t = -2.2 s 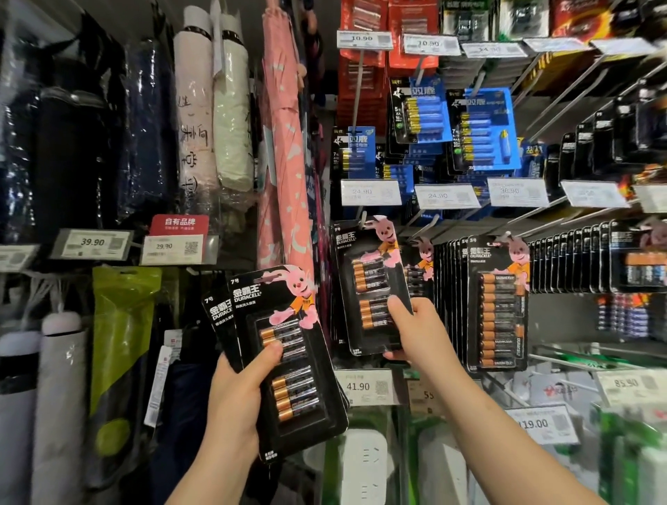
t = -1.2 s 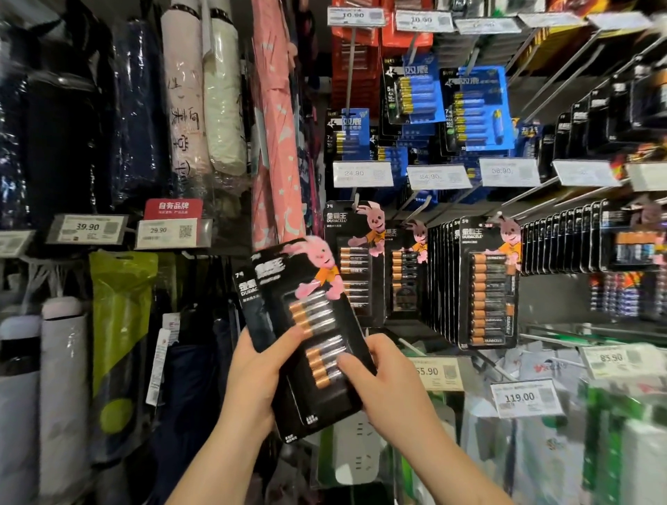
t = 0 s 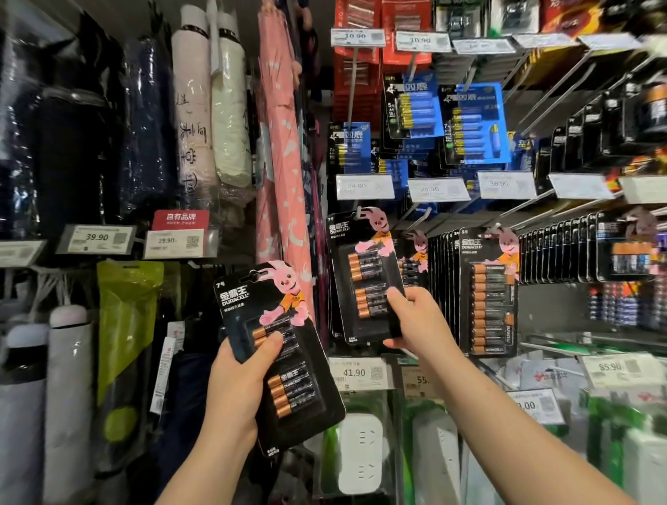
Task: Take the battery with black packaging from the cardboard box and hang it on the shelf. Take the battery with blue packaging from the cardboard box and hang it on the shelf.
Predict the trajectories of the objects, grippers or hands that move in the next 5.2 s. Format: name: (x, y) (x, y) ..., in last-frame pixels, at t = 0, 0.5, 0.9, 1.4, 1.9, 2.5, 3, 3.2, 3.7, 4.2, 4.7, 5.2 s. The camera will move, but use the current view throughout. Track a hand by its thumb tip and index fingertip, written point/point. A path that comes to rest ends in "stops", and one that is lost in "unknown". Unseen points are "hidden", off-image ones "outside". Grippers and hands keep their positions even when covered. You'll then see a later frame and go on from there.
black Duracell battery pack: (281, 357) (315, 354) (337, 364) (349, 352) (372, 280) (364, 279) (362, 275) (362, 275) hidden hidden hidden hidden
black Duracell battery pack: hidden hidden hidden hidden (290, 348) (276, 351) (307, 359) (321, 348) (370, 282) (366, 282) (380, 285) hidden
left hand: (279, 336)/(272, 322) (315, 336)/(308, 321) (336, 346)/(327, 329) (347, 343)/(341, 323) (286, 331)/(283, 315) (276, 334)/(273, 318) (304, 342)/(299, 324) (318, 333)/(314, 313) (318, 316)/(315, 307) (324, 312)/(331, 306) (451, 366)/(458, 368) outside
right hand: (386, 289)/(388, 295) (386, 325)/(385, 312) (354, 371)/(365, 359) (370, 340)/(379, 344) (389, 276)/(394, 274) (383, 279)/(397, 271) (327, 371)/(331, 354) (336, 364)/(335, 351) (373, 284)/(377, 275) (368, 288)/(376, 278) (495, 370)/(501, 350) outside

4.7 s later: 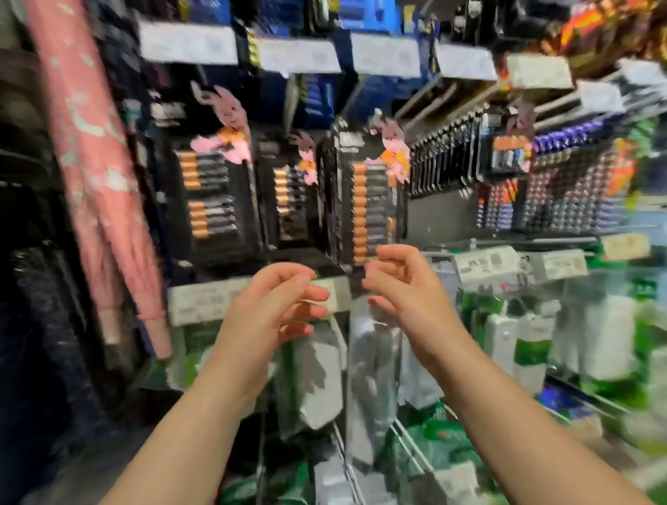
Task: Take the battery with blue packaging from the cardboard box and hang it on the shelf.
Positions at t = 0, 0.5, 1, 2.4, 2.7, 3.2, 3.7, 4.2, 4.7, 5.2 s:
left hand: (307, 275)/(313, 276) (557, 426)/(570, 428) outside outside outside outside outside outside outside outside
right hand: (362, 275)/(368, 252) (613, 447)/(620, 435) outside outside outside outside outside outside outside outside

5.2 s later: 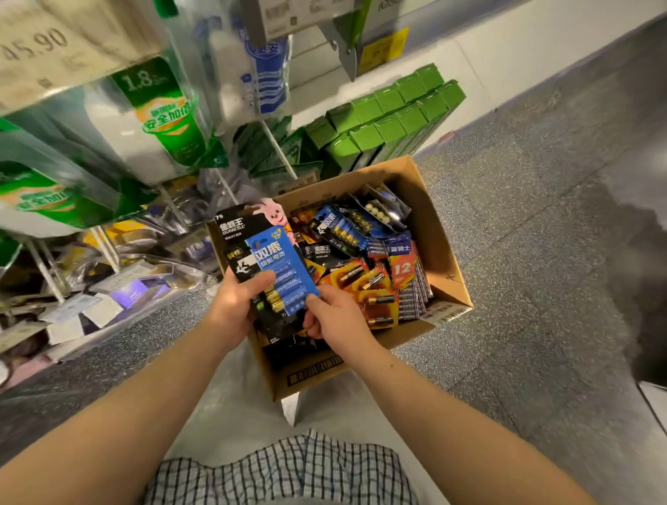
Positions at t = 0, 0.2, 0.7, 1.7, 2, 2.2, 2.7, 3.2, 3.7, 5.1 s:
black Duracell battery pack: (248, 224) (255, 213) (256, 223) (268, 232) (252, 264) (241, 283) (223, 290) (207, 296) outside hidden
blue battery pack: (340, 231) (340, 231) (338, 228) (321, 280) (295, 304) (285, 322) (275, 324) (285, 324) (153, 489) hidden
blue battery pack: hidden hidden hidden (383, 228) (383, 228) (367, 221) (352, 259) (329, 275) (129, 493) hidden
left hand: (282, 278)/(276, 253) (284, 266)/(276, 248) (279, 269)/(268, 254) (307, 276)/(296, 256) (287, 299)/(272, 285) (276, 323)/(266, 306) (265, 324)/(254, 311) (276, 321)/(255, 298) (128, 500)/(105, 438) unknown
right hand: (307, 293)/(298, 298) (309, 290)/(304, 297) (352, 244)/(347, 254) (347, 318)/(355, 334) (402, 231)/(395, 245) (382, 224)/(374, 233) (355, 277)/(352, 275) (355, 306)/(352, 223) (223, 474)/(188, 385) unknown

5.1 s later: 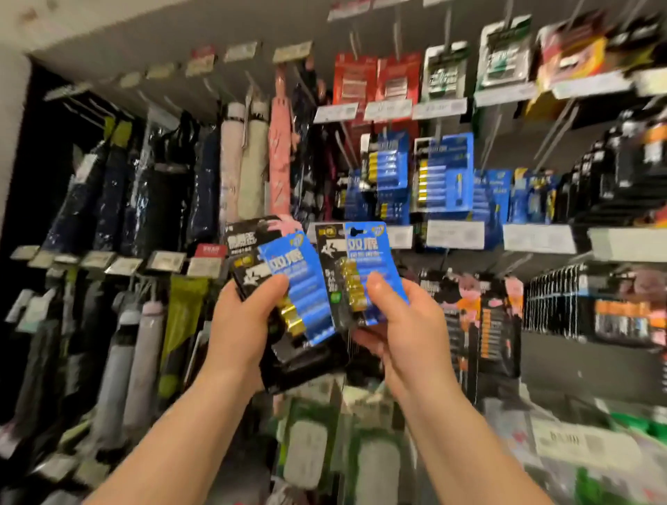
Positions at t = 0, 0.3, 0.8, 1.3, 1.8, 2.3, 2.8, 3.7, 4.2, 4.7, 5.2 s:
black Duracell battery pack: (261, 233) (296, 166) (323, 225) (321, 231) (323, 228) (323, 230) (336, 229) (304, 225) (311, 231) (320, 231) (352, 236)
blue battery pack: hidden hidden hidden hidden hidden hidden hidden (242, 177) (255, 188) (266, 190) (287, 187)
blue battery pack: (287, 289) (327, 202) (316, 176) (312, 184) (311, 181) (308, 186) (320, 179) (384, 158) (377, 164) (373, 167) (370, 154)
blue battery pack: (360, 273) (388, 185) (374, 167) (383, 158) (381, 162) (380, 168) (366, 150) hidden hidden hidden hidden
left hand: (290, 282)/(289, 268) (323, 195)/(322, 188) (314, 163)/(308, 160) (309, 165)/(301, 161) (304, 166)/(300, 166) (304, 171)/(296, 173) (316, 154)/(317, 171) (289, 161)/(284, 163) (295, 168)/(293, 169) (298, 171)/(293, 171) (320, 148)/(320, 180)
right hand: (364, 279)/(364, 283) (392, 182)/(392, 188) (381, 168)/(385, 170) (385, 152)/(397, 160) (390, 149)/(404, 158) (389, 159)/(418, 175) (327, 169)/(333, 180) (392, 154)/(410, 155) (391, 160)/(397, 168) (380, 154)/(400, 173) (336, 186)/(350, 185)

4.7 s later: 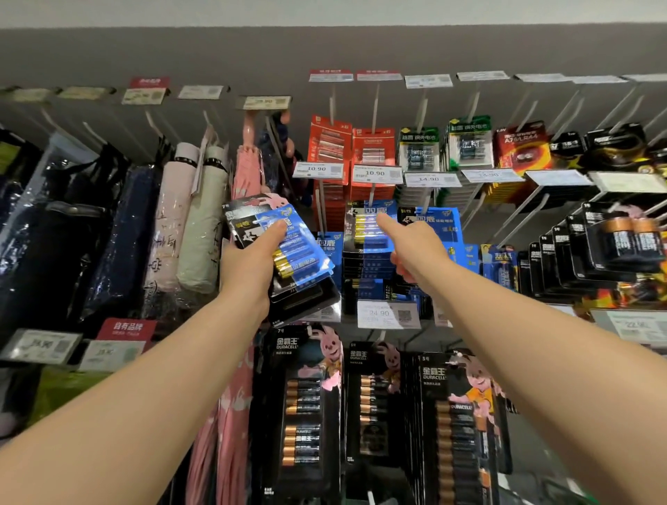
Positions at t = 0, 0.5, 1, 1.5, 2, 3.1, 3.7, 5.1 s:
black Duracell battery pack: (304, 300) (352, 309) (277, 209) (266, 212) (273, 206) (297, 245) (297, 228) (260, 256)
blue battery pack: hidden hidden (304, 254) (291, 257) (297, 257) (339, 229) (391, 221) (367, 231)
blue battery pack: (286, 250) (341, 250) (378, 216) (372, 223) (374, 228) (391, 212) (391, 212) hidden
blue battery pack: (371, 227) (376, 213) hidden hidden hidden hidden hidden hidden
left hand: (284, 224)/(271, 224) (329, 200)/(304, 237) (304, 228)/(293, 226) (289, 232)/(281, 230) (300, 231)/(283, 219) (308, 212)/(299, 212) (303, 210)/(291, 201) (264, 239)/(255, 229)
right hand: (379, 214)/(394, 236) (336, 246)/(346, 246) (386, 215)/(396, 220) (378, 219)/(385, 227) (372, 210)/(394, 231) (349, 231)/(349, 241) (411, 222)/(412, 228) (376, 235)/(377, 237)

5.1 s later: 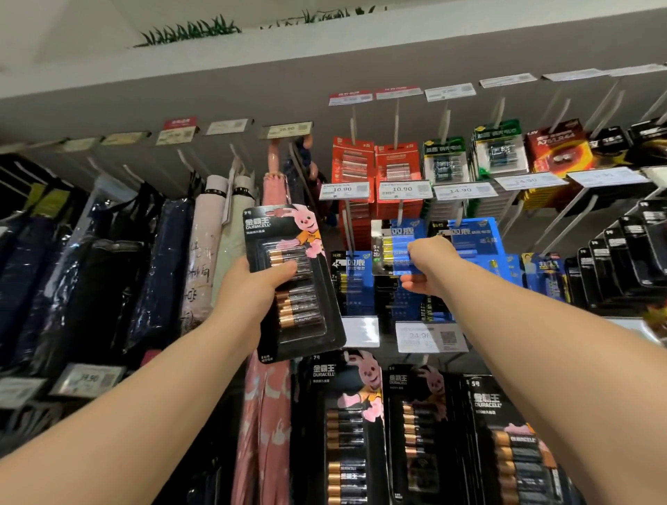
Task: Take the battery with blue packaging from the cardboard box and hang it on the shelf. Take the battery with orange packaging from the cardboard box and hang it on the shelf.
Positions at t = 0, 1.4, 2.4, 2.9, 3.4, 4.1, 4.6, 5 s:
black Duracell battery pack: (293, 281) (345, 437) (382, 503) hidden hidden hidden hidden hidden
left hand: (296, 263)/(286, 254) (349, 415)/(336, 384) outside unknown
right hand: (408, 251)/(409, 253) (366, 401)/(381, 435) outside unknown

